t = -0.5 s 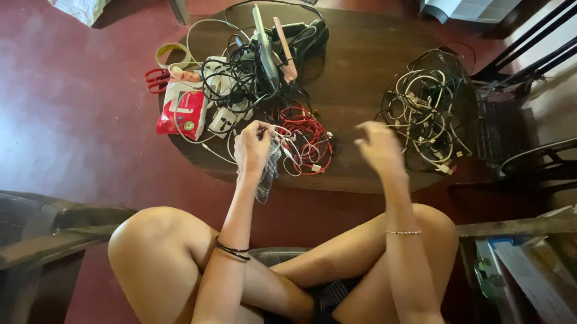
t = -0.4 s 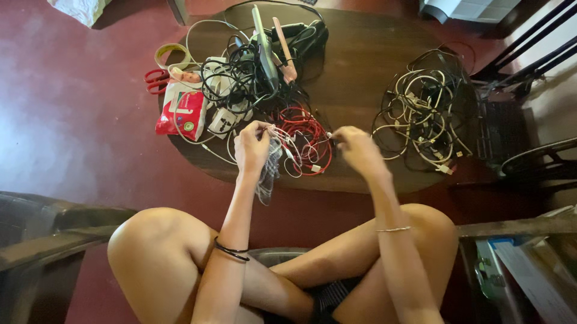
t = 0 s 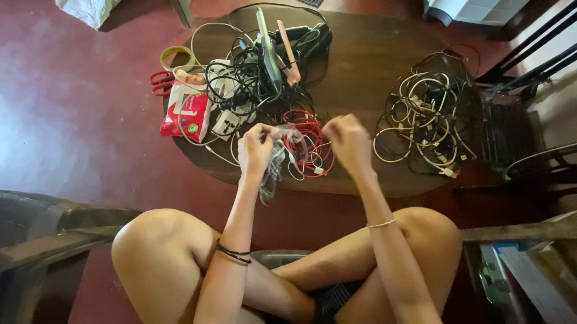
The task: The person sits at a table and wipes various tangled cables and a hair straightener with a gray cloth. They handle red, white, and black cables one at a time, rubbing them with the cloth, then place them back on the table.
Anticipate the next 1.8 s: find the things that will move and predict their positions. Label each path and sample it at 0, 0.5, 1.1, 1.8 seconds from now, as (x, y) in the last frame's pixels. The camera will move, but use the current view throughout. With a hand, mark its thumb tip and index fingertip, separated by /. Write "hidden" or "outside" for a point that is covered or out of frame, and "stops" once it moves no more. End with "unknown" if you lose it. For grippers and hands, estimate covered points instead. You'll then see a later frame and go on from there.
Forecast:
gray cloth: (271, 176) (274, 176) (287, 180) (288, 184)
thin white earphone cable: (296, 151) (298, 150) (312, 152) (317, 143)
thin black earphone cable: (302, 137) (337, 119) (311, 135) (326, 115)
left hand: (274, 130)/(273, 130) (269, 129)/(272, 130) (291, 135)/(293, 135) (308, 147)/(307, 123)
right hand: (326, 129)/(326, 128) (377, 111)/(376, 114) (324, 132)/(316, 122) (348, 113)/(346, 102)

